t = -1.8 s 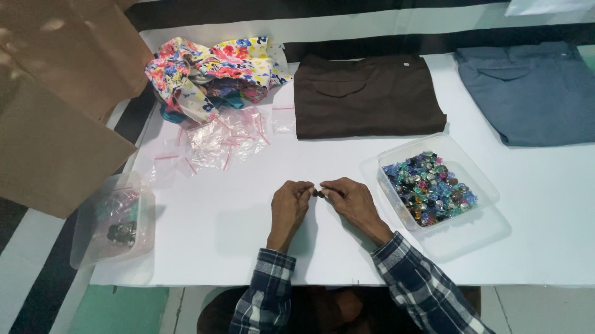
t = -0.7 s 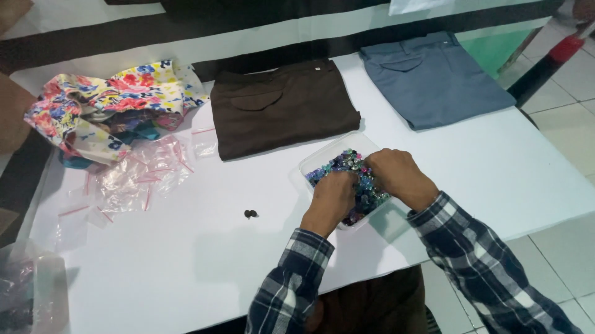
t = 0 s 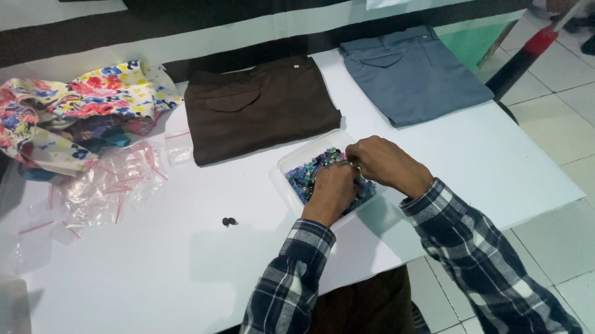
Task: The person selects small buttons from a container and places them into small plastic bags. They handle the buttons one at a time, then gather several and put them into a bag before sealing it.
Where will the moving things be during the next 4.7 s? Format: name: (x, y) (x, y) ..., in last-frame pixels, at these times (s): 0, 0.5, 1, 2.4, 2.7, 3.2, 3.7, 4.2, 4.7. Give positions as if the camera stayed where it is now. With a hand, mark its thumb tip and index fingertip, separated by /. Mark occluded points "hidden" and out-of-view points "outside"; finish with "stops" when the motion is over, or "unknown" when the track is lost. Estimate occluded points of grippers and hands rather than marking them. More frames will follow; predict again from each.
left hand: (349, 182)/(354, 180) (345, 171)/(346, 168) (332, 168)/(339, 164) (340, 169)/(342, 159) (331, 179)/(340, 168) (302, 172)/(318, 163) (294, 163)/(309, 159) (309, 181)/(314, 172) (306, 185)/(310, 170)
right hand: (359, 158)/(353, 162) (354, 165)/(345, 163) (360, 159)/(351, 154) (351, 167)/(342, 162) (353, 169)/(344, 166) (345, 177)/(334, 180) (338, 183)/(333, 182) (359, 174)/(348, 173) (333, 180)/(331, 179)

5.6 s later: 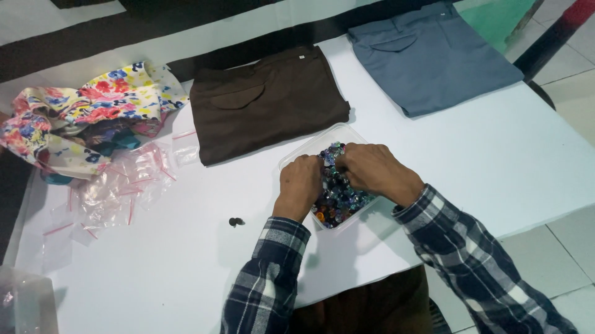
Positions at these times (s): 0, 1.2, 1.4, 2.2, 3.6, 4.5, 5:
small dark grey button: hidden hidden hidden hidden hidden (334, 161) (247, 235)
small dark button: hidden hidden hidden hidden hidden (338, 158) (252, 234)
left hand: (311, 173)/(319, 171) (309, 163)/(316, 159) (308, 160)/(316, 155) (325, 173)/(332, 162) (335, 177)/(343, 163) (333, 162)/(335, 154) (246, 238)/(248, 231)
right hand: (349, 173)/(344, 170) (330, 179)/(330, 173) (333, 183)/(330, 179) (335, 165)/(327, 165) (339, 167)/(340, 168) (343, 159)/(336, 149) (259, 233)/(248, 225)

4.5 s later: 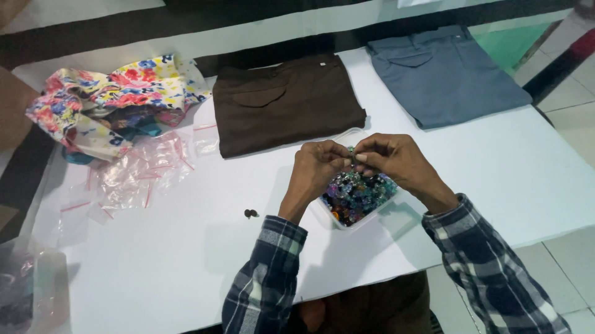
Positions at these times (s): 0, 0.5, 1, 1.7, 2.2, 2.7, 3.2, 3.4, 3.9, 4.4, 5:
small dark grey button: (350, 161) (262, 225) (248, 216) (242, 218) stops
small dark button: (354, 159) (266, 224) (255, 215) stops
left hand: (348, 162)/(351, 155) (260, 228)/(262, 221) (247, 223)/(246, 211) (323, 190)/(327, 182) (331, 187)/(335, 183) (337, 168)/(351, 160) (358, 178)/(360, 177) (355, 177)/(355, 176) (322, 176)/(324, 173) (313, 177)/(327, 168) (340, 167)/(344, 158)
right hand: (359, 159)/(352, 150) (273, 224)/(264, 215) (262, 216)/(256, 207) (370, 177)/(362, 176) (355, 174)/(351, 173) (351, 166)/(346, 165) (373, 158)/(363, 152) (376, 163)/(361, 158) (369, 173)/(353, 171) (349, 168)/(342, 164) (346, 167)/(339, 161)

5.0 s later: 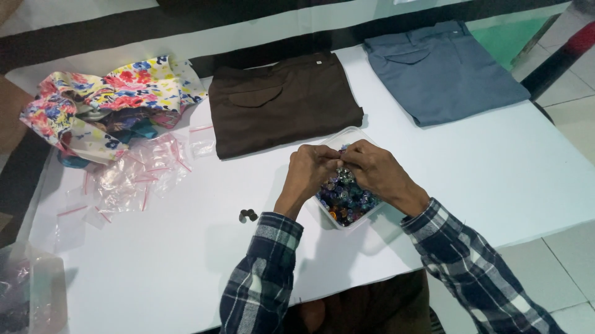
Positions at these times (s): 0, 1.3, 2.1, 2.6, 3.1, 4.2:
small dark button: (337, 161) (247, 233) (248, 225) stops
small dark button: (342, 160) (260, 228) (259, 220) stops
left hand: (340, 166)/(344, 157) (248, 237)/(246, 229) (250, 229)/(243, 218) (255, 229)/(243, 216) (255, 230)/(243, 219) (328, 179)/(331, 180)
right hand: (346, 166)/(339, 160) (267, 227)/(260, 220) (264, 220)/(260, 213) (263, 216)/(255, 210) (268, 216)/(259, 212) (347, 178)/(348, 171)

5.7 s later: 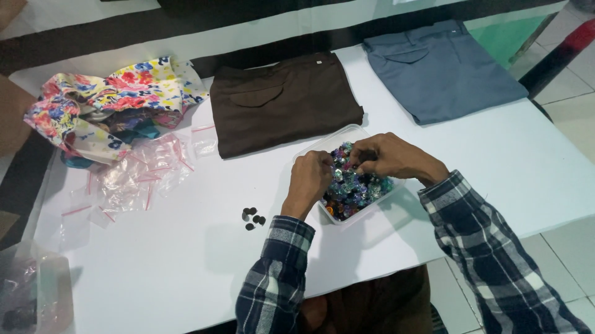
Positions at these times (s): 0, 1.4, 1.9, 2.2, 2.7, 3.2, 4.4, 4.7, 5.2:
left hand: (326, 168)/(332, 164) (326, 166)/(333, 159) (326, 167)/(331, 159) (321, 165)/(327, 155) (323, 185)/(333, 179) (349, 196)/(343, 183) (339, 184)/(349, 172) (331, 172)/(339, 172) (322, 184)/(336, 176)
right hand: (358, 170)/(353, 167) (348, 166)/(338, 162) (356, 162)/(347, 159) (338, 178)/(336, 170) (361, 173)/(354, 169) (359, 162)/(349, 149) (356, 161)/(350, 155) (358, 163)/(345, 158) (353, 186)/(337, 183)

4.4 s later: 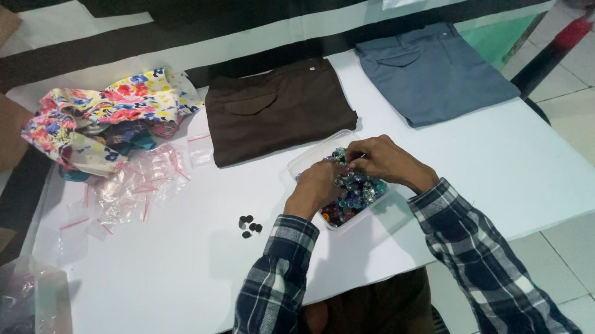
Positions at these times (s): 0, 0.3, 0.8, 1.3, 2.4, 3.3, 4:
left hand: (334, 187)/(345, 176) (326, 176)/(334, 175) (318, 188)/(331, 180) (314, 174)/(322, 170) (327, 176)/(333, 170) (315, 177)/(321, 172) (329, 168)/(336, 170)
right hand: (350, 164)/(344, 159) (353, 166)/(340, 162) (348, 190)/(332, 186) (348, 175)/(345, 168) (352, 174)/(337, 165) (348, 176)/(339, 168) (345, 171)/(339, 166)

